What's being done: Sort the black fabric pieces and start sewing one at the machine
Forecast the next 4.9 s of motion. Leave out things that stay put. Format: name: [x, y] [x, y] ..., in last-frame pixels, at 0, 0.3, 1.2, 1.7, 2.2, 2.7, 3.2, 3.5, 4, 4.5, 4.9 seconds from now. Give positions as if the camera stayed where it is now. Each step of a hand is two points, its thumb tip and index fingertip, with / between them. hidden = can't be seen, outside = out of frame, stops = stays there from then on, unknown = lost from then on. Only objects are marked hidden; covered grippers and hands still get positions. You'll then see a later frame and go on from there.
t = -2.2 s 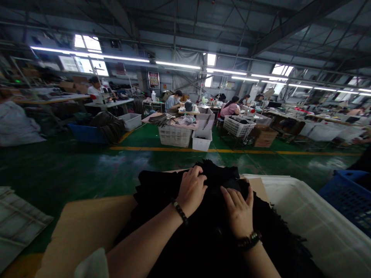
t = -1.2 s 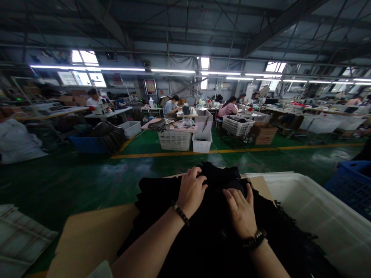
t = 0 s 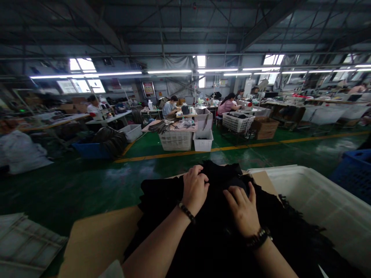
left hand: [207, 185]/[208, 183] [214, 188]/[217, 193] [217, 190]/[219, 194] [205, 184]/[206, 180] [205, 183]/[208, 181] [207, 181]/[209, 183] [208, 184]/[211, 182] [217, 189]/[219, 190] [206, 182]/[209, 180] [207, 180]/[208, 173] [211, 180]/[213, 178]

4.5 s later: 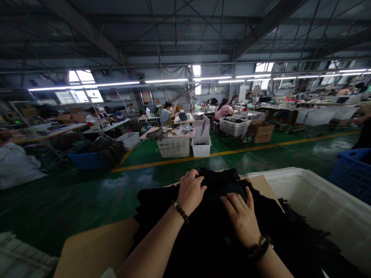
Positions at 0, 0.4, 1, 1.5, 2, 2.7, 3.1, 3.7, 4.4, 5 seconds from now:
left hand: [204, 187]/[205, 179] [208, 187]/[210, 185] [205, 188]/[203, 182] [208, 188]/[209, 189] [213, 193]/[216, 192] [209, 188]/[209, 185] [210, 188]/[215, 186] [216, 196]/[226, 200] [207, 186]/[207, 182] [210, 184]/[206, 179]

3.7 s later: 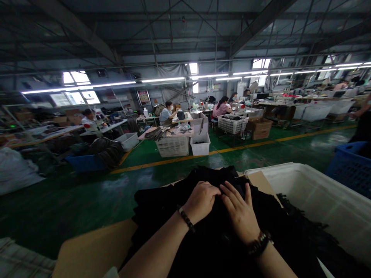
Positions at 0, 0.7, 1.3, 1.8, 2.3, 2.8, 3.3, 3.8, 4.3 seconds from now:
left hand: [213, 194]/[224, 198] [205, 184]/[205, 181] [208, 183]/[204, 177] [210, 179]/[200, 174] [209, 179]/[208, 178] [202, 189]/[206, 187] [202, 188]/[201, 184] [207, 191]/[210, 191] [212, 192]/[217, 191]

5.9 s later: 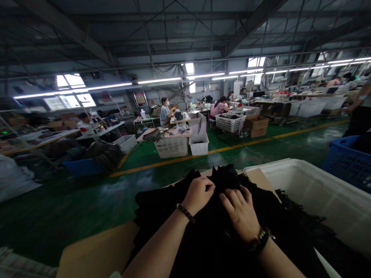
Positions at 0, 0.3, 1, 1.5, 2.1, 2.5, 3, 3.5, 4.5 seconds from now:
stack of black fabric pieces: [219, 228] [220, 227] [220, 227] [220, 227] [220, 226] [220, 226] [220, 228] [222, 232] [225, 238]
left hand: [212, 186]/[217, 189] [214, 188]/[218, 192] [215, 189]/[219, 194] [215, 188]/[219, 193] [218, 191]/[220, 192] [216, 191]/[220, 193] [216, 201]/[221, 198] [216, 208]/[214, 184] [213, 212]/[225, 184]
right hand: [229, 200]/[219, 195] [228, 198]/[219, 194] [228, 198]/[220, 196] [229, 199]/[220, 194] [229, 198]/[220, 188] [230, 199]/[220, 192] [230, 199]/[220, 196] [228, 188]/[221, 188] [229, 188]/[222, 186]

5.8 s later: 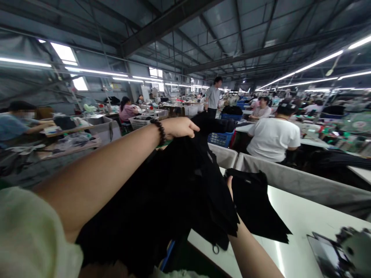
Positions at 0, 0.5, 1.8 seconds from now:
stack of black fabric pieces: [202, 184] [246, 203] [251, 182]
left hand: [193, 136]/[200, 132] [227, 172]/[231, 162] [235, 187]/[234, 176]
right hand: [220, 175]/[212, 175] [266, 194]/[262, 199] [244, 194]/[240, 186]

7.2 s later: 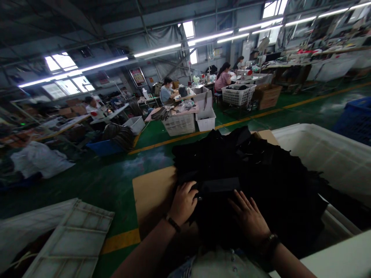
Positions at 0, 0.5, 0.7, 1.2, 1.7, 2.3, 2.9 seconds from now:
stack of black fabric pieces: [217, 210] [217, 203] [219, 202] [250, 212] [218, 206] [193, 198] [189, 192]
left hand: [194, 197]/[200, 194] [188, 175]/[194, 175] [186, 172]/[190, 171] [185, 197]/[185, 195] [183, 171]/[186, 171] [179, 167]/[182, 170] [182, 172]/[184, 173]
right hand: [237, 213]/[228, 201] [240, 199]/[237, 184] [243, 184]/[239, 177] [286, 195]/[288, 195] [250, 177]/[246, 176] [199, 174]/[196, 176] [200, 174]/[198, 175]

